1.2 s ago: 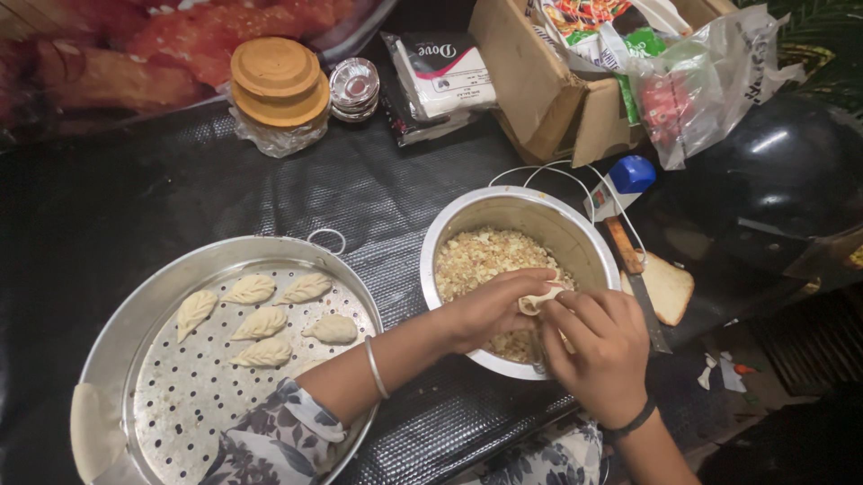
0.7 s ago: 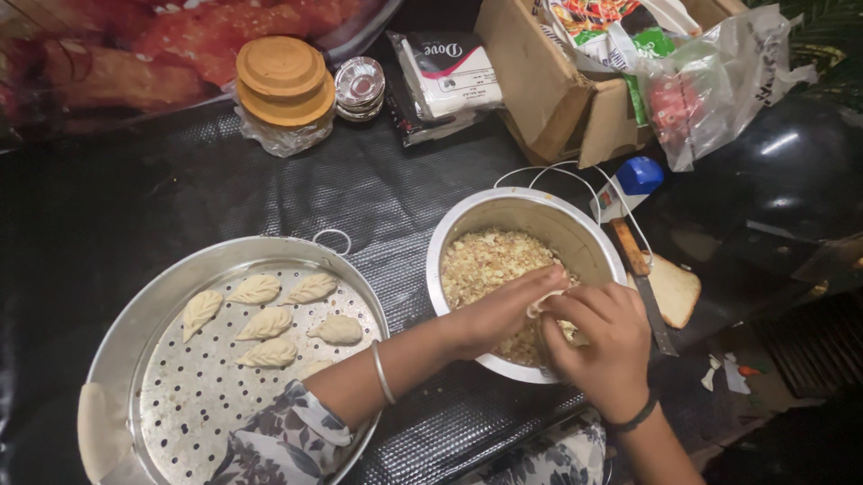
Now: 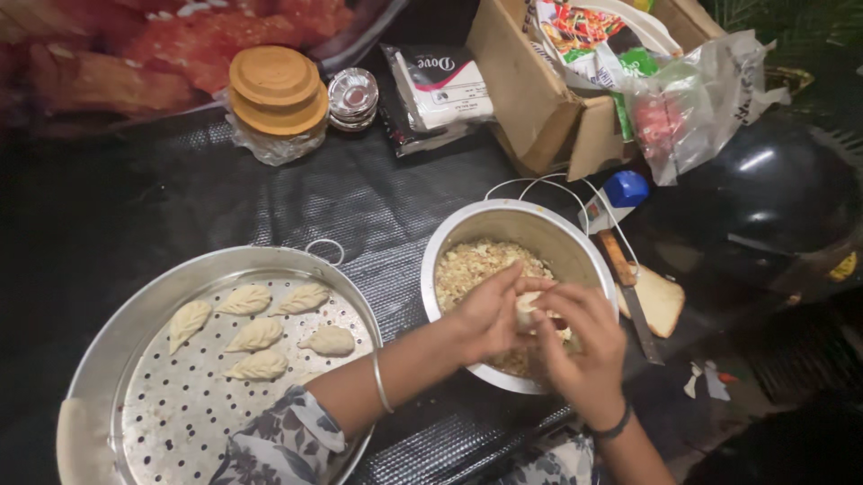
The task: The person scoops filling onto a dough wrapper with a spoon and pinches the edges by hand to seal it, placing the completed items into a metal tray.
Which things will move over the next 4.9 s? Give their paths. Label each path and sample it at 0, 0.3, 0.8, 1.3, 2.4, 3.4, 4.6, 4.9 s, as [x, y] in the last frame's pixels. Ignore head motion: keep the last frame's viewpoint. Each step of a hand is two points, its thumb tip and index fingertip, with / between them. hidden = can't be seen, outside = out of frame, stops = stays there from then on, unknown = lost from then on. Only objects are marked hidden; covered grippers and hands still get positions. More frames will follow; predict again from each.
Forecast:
pleated dumpling: [533, 310] [523, 322] [517, 315] [511, 322] [493, 356] [339, 344] [353, 361] [353, 361]
left hand: [516, 262]/[555, 287] [508, 260]/[557, 280] [491, 252]/[545, 268] [490, 247]/[546, 263] [455, 262]/[541, 273] [346, 351]/[348, 335] [264, 340]/[259, 317] [17, 360]/[49, 350]
right hand: [540, 317]/[542, 301] [522, 331]/[518, 315] [506, 336]/[504, 318] [501, 326]/[504, 299] [509, 391]/[525, 336] [499, 379]/[500, 342] [516, 377]/[513, 354] [517, 369]/[512, 350]

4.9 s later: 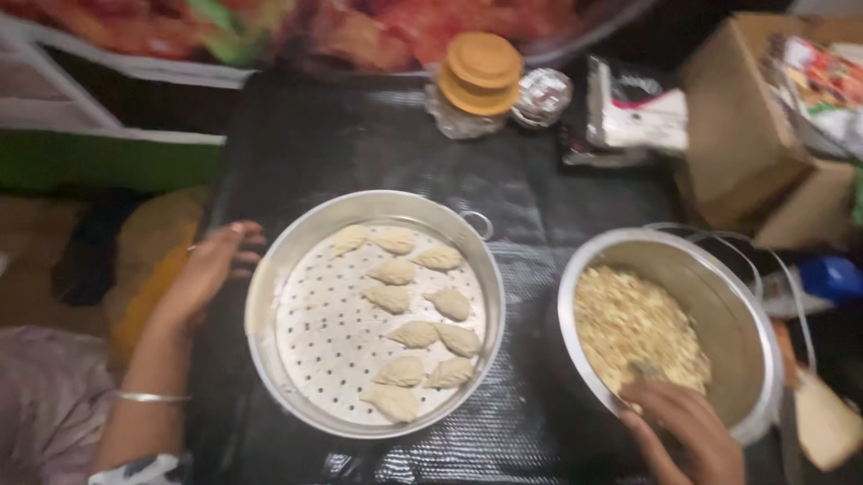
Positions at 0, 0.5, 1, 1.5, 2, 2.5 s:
flat round dough wrapper: [258, 298] [242, 294] [356, 297] [644, 434] [669, 403] [654, 327]
left hand: [248, 226]/[262, 228] [234, 279]/[248, 285] [370, 311]/[362, 296] [632, 438]/[646, 415] [643, 275]/[724, 347] [659, 294]/[675, 308]
right hand: [632, 419]/[634, 397] [624, 412]/[624, 391] [630, 424]/[629, 408] [633, 445]/[633, 412] [699, 392]/[703, 366] [722, 367]/[718, 342]

